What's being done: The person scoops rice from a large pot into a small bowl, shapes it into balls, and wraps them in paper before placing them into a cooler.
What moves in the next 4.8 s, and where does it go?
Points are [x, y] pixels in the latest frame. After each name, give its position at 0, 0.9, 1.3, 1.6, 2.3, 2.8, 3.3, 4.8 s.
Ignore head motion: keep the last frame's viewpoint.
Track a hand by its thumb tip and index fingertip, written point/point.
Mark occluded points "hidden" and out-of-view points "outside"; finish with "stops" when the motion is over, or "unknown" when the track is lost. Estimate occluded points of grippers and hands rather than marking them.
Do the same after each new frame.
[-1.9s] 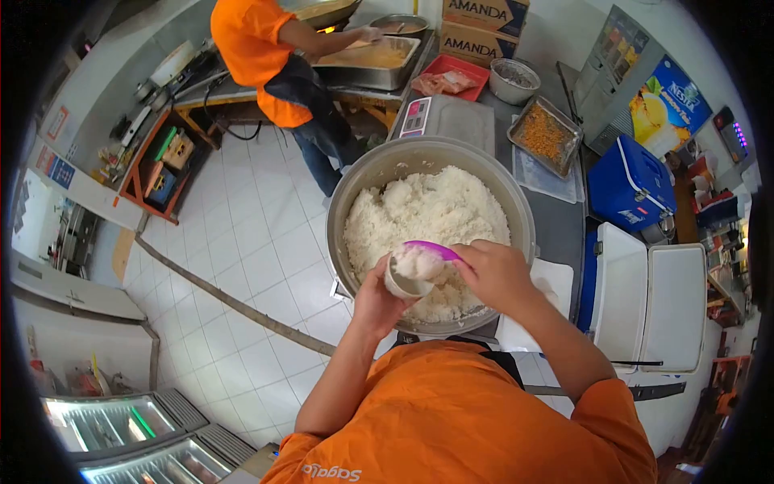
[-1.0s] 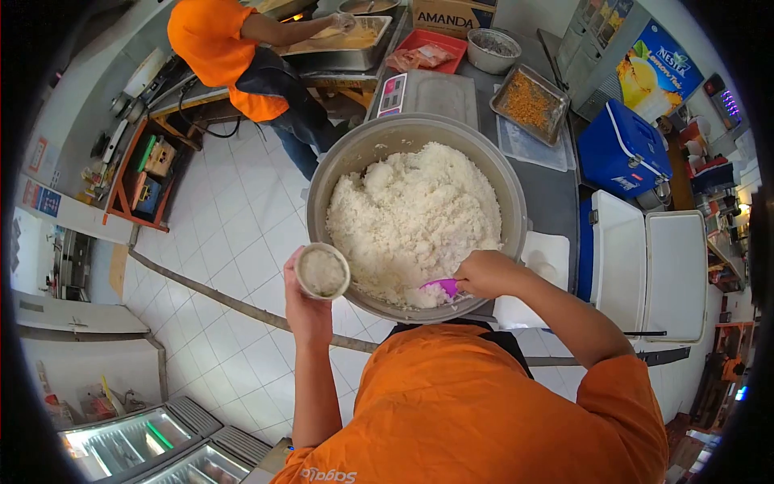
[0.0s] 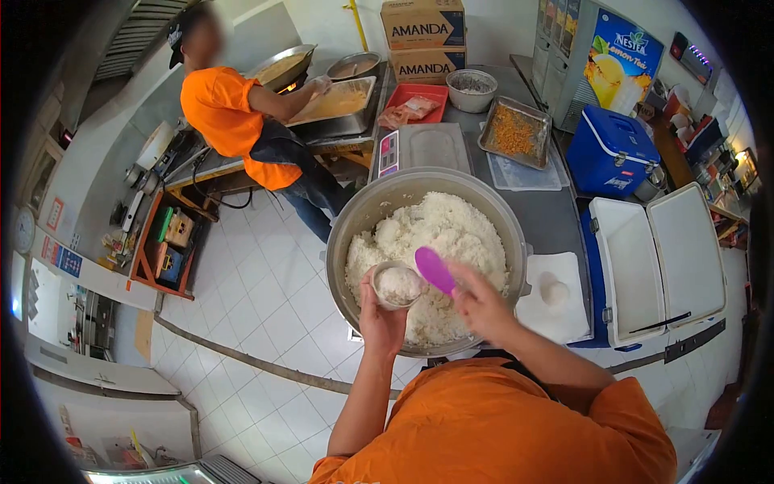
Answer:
purple rice paddle: [435, 271] [418, 294] [429, 327] stops
small white bowl: [395, 286] [379, 292] [547, 222] [549, 226] stops
molded rice ball: [397, 284] [379, 291] [547, 221] [549, 225] stops
left hand: [367, 285]/[381, 268] [357, 300]/[365, 274] [576, 319]/[572, 306] [549, 334]/[546, 326] [545, 316]/[543, 310] [566, 326]/[563, 299] [568, 321]/[571, 292] [557, 316]/[563, 295]
right hand: [452, 294]/[445, 278] [433, 294]/[430, 252] [550, 238]/[579, 191] [552, 240]/[569, 202] [573, 313]/[573, 311] [575, 311]/[577, 319] [573, 285]/[569, 271] [571, 300]/[575, 286]

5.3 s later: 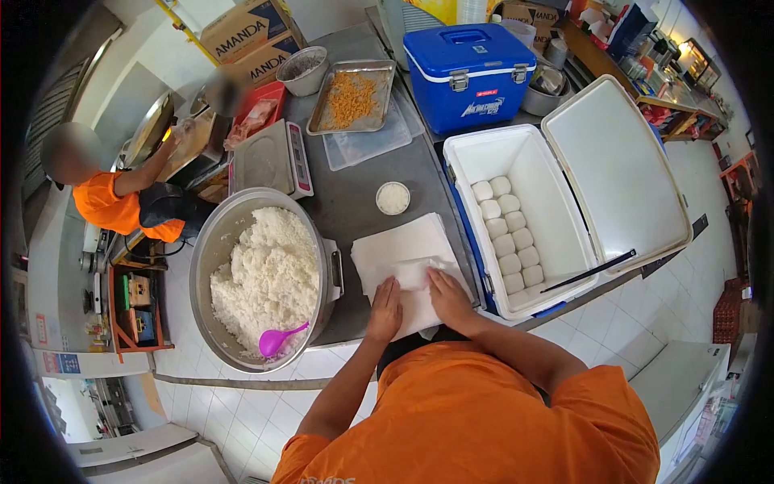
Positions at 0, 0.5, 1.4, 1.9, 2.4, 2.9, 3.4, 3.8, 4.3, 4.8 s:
purple rice paddle: [275, 341] [275, 341] [275, 341] [275, 341] [275, 341] [275, 341] [273, 340] [273, 339] [258, 315] [263, 312]
small white bowl: [393, 198] [393, 198] [393, 198] [393, 198] [401, 247] [387, 298] [199, 358] [188, 379] [205, 376] [216, 374]
molded rice ball: [412, 277] [412, 272] [434, 263] [498, 278] hidden hidden hidden hidden hidden hidden
white wrapping paper sheet: [414, 282] [413, 272] [432, 265] [496, 279] hidden hidden hidden hidden hidden hidden
molded rice ball: [393, 197] [393, 197] [393, 197] [393, 197] [399, 249] [420, 272] stops
left hand: [399, 303]/[398, 283] [386, 274]/[387, 264] [446, 270]/[423, 241] [425, 212]/[374, 185] [418, 259]/[378, 224] [398, 311]/[383, 279] [191, 383]/[201, 364] [181, 401]/[181, 368] [186, 386]/[188, 369] [202, 377]/[200, 367]
right hand: [431, 293]/[430, 277] [424, 267]/[429, 261] [443, 274]/[442, 252] [501, 288]/[495, 273] [496, 295]/[487, 288] [499, 210]/[497, 200] [267, 334]/[264, 330] [265, 334]/[259, 332] [245, 328]/[251, 322] [250, 329]/[255, 325]

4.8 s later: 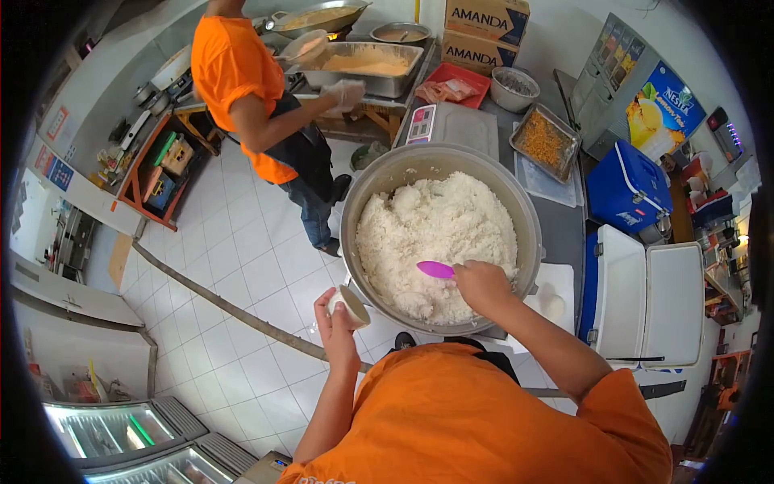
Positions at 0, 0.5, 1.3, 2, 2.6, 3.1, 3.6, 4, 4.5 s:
purple rice paddle: [437, 269] [427, 298] [419, 242] [410, 296] [439, 263] [462, 249] [466, 308] [433, 264] [436, 251]
small white bowl: [350, 309] [362, 307] [383, 265] [329, 292] [390, 271] [393, 258] [381, 268] [417, 266] [422, 261]
left hand: [338, 304]/[335, 290] [362, 308]/[351, 293] [357, 260]/[376, 245] [299, 280]/[338, 271] [377, 264]/[386, 248] [376, 252]/[391, 232] [365, 263]/[376, 239] [413, 266]/[412, 245] [417, 261]/[418, 239]
right hand: [456, 281]/[456, 279] [441, 299]/[443, 301] [446, 256]/[452, 263] [437, 295]/[439, 292] [461, 291]/[452, 278] [492, 265]/[486, 247] [490, 304]/[479, 303] [455, 298]/[451, 271] [461, 272]/[452, 259]

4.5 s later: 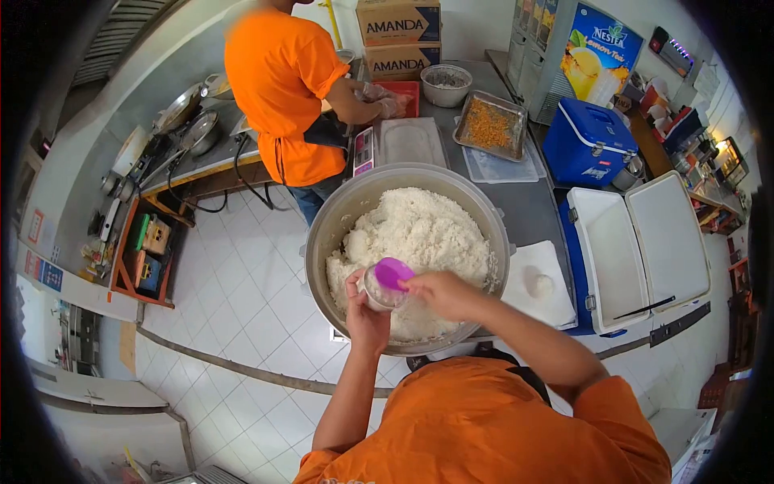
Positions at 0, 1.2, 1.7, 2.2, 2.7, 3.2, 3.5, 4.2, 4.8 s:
purple rice paddle: [394, 275] [409, 313] stops
small white bowl: [385, 288] [523, 224] stops
white wrapping paper sheet: [538, 288] [538, 288] [536, 288] [537, 296] [533, 296] [535, 290] [538, 285] [536, 274] [544, 271]
left hand: [366, 295]/[364, 273] [535, 329]/[536, 318] [531, 315]/[528, 311] [538, 307]/[538, 300] [554, 316]/[553, 289] [553, 312]/[548, 284] [552, 312]/[550, 282] [563, 316]/[562, 297] [562, 337]/[563, 324]
right hand: [415, 292]/[405, 281] [561, 271]/[563, 252] [560, 316]/[559, 314] [556, 300]/[557, 300] [557, 301]/[556, 299] [548, 255]/[561, 241] [553, 276]/[550, 267] [547, 296]/[545, 294] [533, 293]/[535, 287]

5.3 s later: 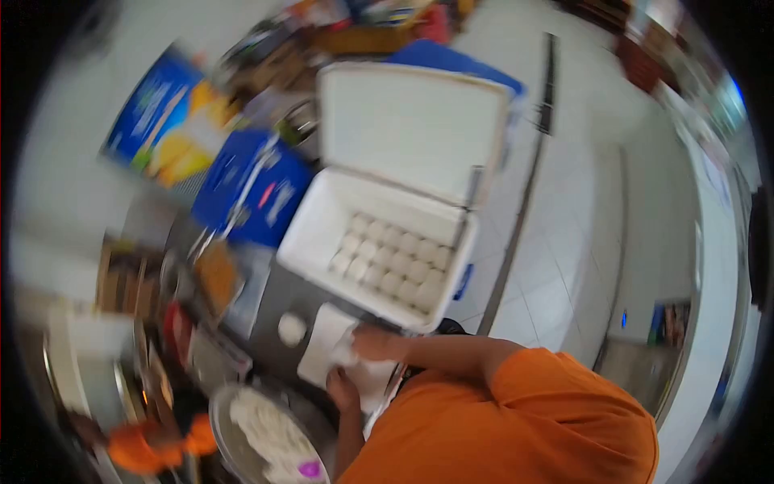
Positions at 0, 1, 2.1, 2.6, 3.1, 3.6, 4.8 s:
purple rice paddle: [310, 469] [310, 469] [310, 469] [310, 469] [310, 469] [307, 471] [298, 457]
small white bowl: [291, 328] [291, 328] [320, 351] [342, 356] [328, 409] outside outside
molded rice ball: hidden [325, 362] [430, 281] hidden hidden hidden hidden
white wrapping paper sheet: [347, 355] [327, 361] [432, 281] hidden hidden hidden hidden
molded rice ball: [291, 328] [291, 328] [319, 351] [332, 350] [345, 350] stops
left hand: [341, 372]/[338, 367] [328, 354]/[320, 359] [331, 340]/[294, 355] [349, 367]/[321, 353] [335, 422]/[303, 414] outside outside
right hand: [361, 352]/[361, 347] [338, 358]/[331, 351] [437, 283]/[425, 283] [431, 288]/[418, 281] [309, 295]/[303, 290] [309, 465]/[311, 461] [307, 463]/[312, 459]

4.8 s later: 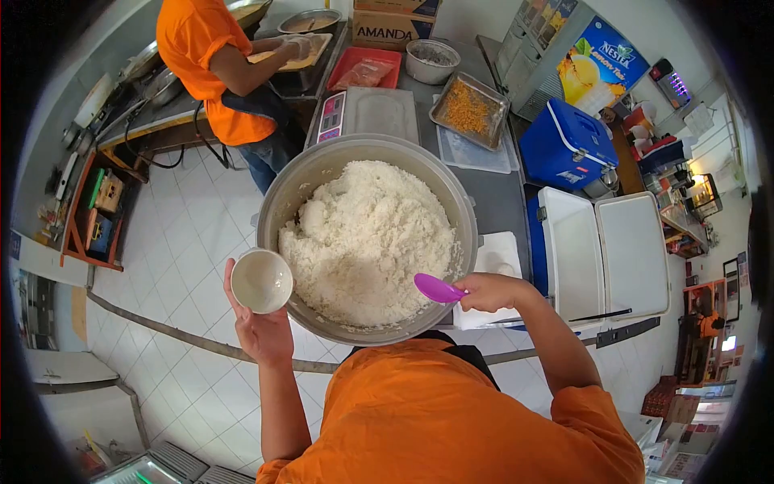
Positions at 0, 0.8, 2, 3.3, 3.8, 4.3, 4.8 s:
purple rice paddle: [438, 288] [293, 230] [364, 252] [401, 303] [354, 278] [343, 279] [389, 305]
small white bowl: [261, 281] [249, 288] [364, 270] [295, 294] [351, 286] [285, 289] [296, 287]
left hand: [243, 310]/[229, 263] [261, 305]/[227, 297] [337, 263]/[358, 250] [267, 292]/[278, 267] [329, 272]/[346, 262] [254, 279]/[285, 264] [258, 278]/[292, 264]
right hand: [462, 306]/[454, 306] [309, 228]/[311, 229] [411, 261]/[384, 239] [418, 299]/[410, 302] [389, 309]/[374, 276] [374, 283]/[371, 277] [416, 304]/[413, 303]

